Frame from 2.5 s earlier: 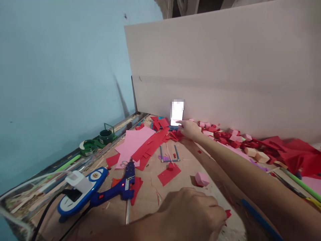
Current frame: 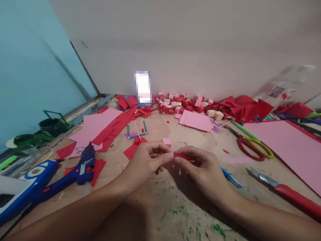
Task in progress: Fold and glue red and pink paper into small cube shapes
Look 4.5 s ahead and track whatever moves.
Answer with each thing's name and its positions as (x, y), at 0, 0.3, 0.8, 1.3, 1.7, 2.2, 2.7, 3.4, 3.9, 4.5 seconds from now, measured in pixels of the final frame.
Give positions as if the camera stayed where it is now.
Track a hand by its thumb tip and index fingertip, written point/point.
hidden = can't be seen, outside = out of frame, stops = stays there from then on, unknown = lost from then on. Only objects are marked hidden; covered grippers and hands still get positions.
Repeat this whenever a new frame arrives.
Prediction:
small red paper strip: (180, 156) (177, 160) (176, 159) (183, 157) (179, 154) (179, 154) (179, 157) (180, 161) (178, 164) (175, 166)
left hand: (175, 156)/(173, 159) (177, 160)/(178, 164) (176, 160)/(177, 164) (175, 157)/(176, 159) (175, 160)/(177, 152) (173, 151)/(173, 157) (177, 157)/(176, 157) (180, 161)/(180, 159) (182, 163)/(178, 163) (179, 157)/(171, 164)
right hand: (174, 159)/(172, 160) (178, 160)/(173, 166) (177, 161)/(174, 169) (178, 159)/(174, 162) (181, 158)/(178, 161) (180, 156)/(179, 162) (178, 158)/(179, 161) (177, 159)/(176, 163) (177, 161)/(171, 166) (175, 164)/(169, 169)

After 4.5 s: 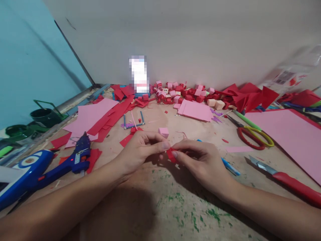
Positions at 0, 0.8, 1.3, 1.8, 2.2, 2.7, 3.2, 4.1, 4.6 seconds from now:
small red paper strip: (171, 155) (172, 148) (172, 142) (174, 142) (170, 147) (169, 144) (172, 145) stops
left hand: (175, 146)/(167, 153) (176, 154)/(176, 146) (174, 138)/(170, 152) (173, 139)/(175, 147) (172, 145)/(172, 141) (173, 144)/(172, 155) (173, 147)/(174, 155) (175, 149)/(175, 149) (174, 148)/(174, 145)
right hand: (170, 153)/(165, 158) (174, 149)/(170, 154) (173, 156)/(173, 144) (173, 147)/(176, 151) (169, 155)/(170, 159) (171, 154)/(170, 159) (170, 151)/(172, 157) (168, 151)/(172, 158) (169, 152)/(169, 161)

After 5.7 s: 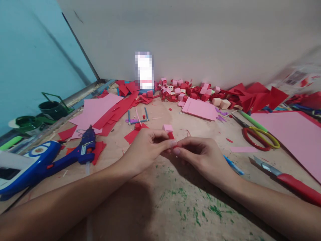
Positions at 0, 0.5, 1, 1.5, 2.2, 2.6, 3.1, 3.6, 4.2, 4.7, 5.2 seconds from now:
small red paper strip: (172, 139) (173, 140) (177, 140) (178, 137) (177, 139) (179, 142) (180, 141) (180, 146) (181, 152) stops
scissors with red and yellow handles: (251, 131) (251, 131) (251, 131) (251, 131) (251, 131) (251, 131) (251, 131) (251, 131) (256, 132) (250, 153) (234, 211)
left hand: (178, 143)/(177, 149) (179, 143)/(175, 151) (176, 137)/(176, 134) (173, 138)/(173, 139) (175, 145)/(174, 148) (177, 141)/(178, 144) (181, 145)/(175, 148) (180, 148)/(179, 147) (179, 156)/(177, 159) stops
right hand: (173, 151)/(170, 155) (173, 150)/(176, 158) (176, 145)/(173, 147) (181, 137)/(178, 133) (176, 143)/(171, 140) (177, 145)/(170, 137) (180, 141)/(180, 143) (179, 142)/(178, 144) (254, 136)/(251, 136) unknown

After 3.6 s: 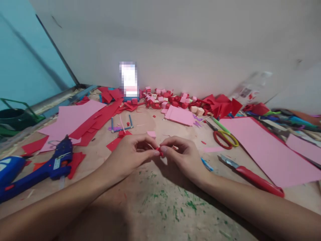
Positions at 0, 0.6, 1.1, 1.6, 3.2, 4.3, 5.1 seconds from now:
small red paper strip: (160, 151) (162, 157) (162, 157) (164, 158) (163, 156) (160, 145) (159, 147)
scissors with red and yellow handles: (220, 134) (222, 135) (216, 153) (198, 203) (175, 197) hidden (189, 179)
left hand: (161, 153)/(160, 152) (160, 160)/(159, 164) (161, 161)/(160, 164) (161, 162)/(161, 164) (160, 161)/(163, 163) (161, 150)/(158, 148) (163, 153)/(161, 142)
right hand: (160, 148)/(159, 150) (221, 138)/(220, 138) unknown

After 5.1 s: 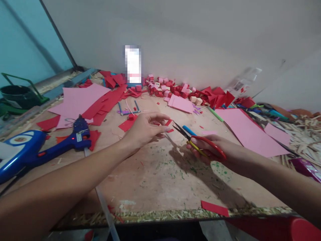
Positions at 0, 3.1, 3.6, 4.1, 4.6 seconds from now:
small red paper strip: (169, 125) (169, 127) (166, 119) (161, 119) (166, 119)
scissors with red and yellow handles: (198, 143) (203, 121) (202, 119) stops
left hand: (173, 129)/(170, 122) (170, 127)/(168, 127) (167, 121)/(166, 120) (163, 117)/(163, 119) (166, 121)/(163, 117)
right hand: (187, 141)/(192, 155) (194, 123)/(199, 127) (180, 120)/(180, 118) (164, 124)/(161, 128) (169, 121)/(166, 123)

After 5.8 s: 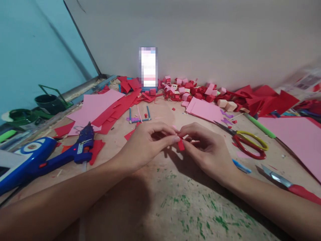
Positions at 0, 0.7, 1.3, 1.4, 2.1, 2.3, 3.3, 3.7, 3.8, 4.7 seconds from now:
small red paper strip: (181, 142) (182, 140) (180, 142) (180, 143) (181, 143) (181, 143) (180, 143) (182, 139) (183, 135) (185, 134)
left hand: (180, 139)/(181, 141) (179, 143)/(183, 147) (175, 141)/(181, 145) (176, 141)/(182, 145) (179, 146)/(183, 146) (179, 144)/(183, 144) (180, 143)/(181, 142) (179, 141)/(181, 140) (178, 139)/(180, 137) (177, 137)/(180, 134)
right hand: (179, 141)/(178, 143) (184, 139)/(180, 140) (185, 142)/(180, 146) (185, 143)/(179, 145) (182, 143)/(177, 145) (181, 142)/(179, 141) (185, 143)/(181, 147) (185, 143)/(181, 141) (187, 140)/(185, 139) (185, 140)/(186, 134)

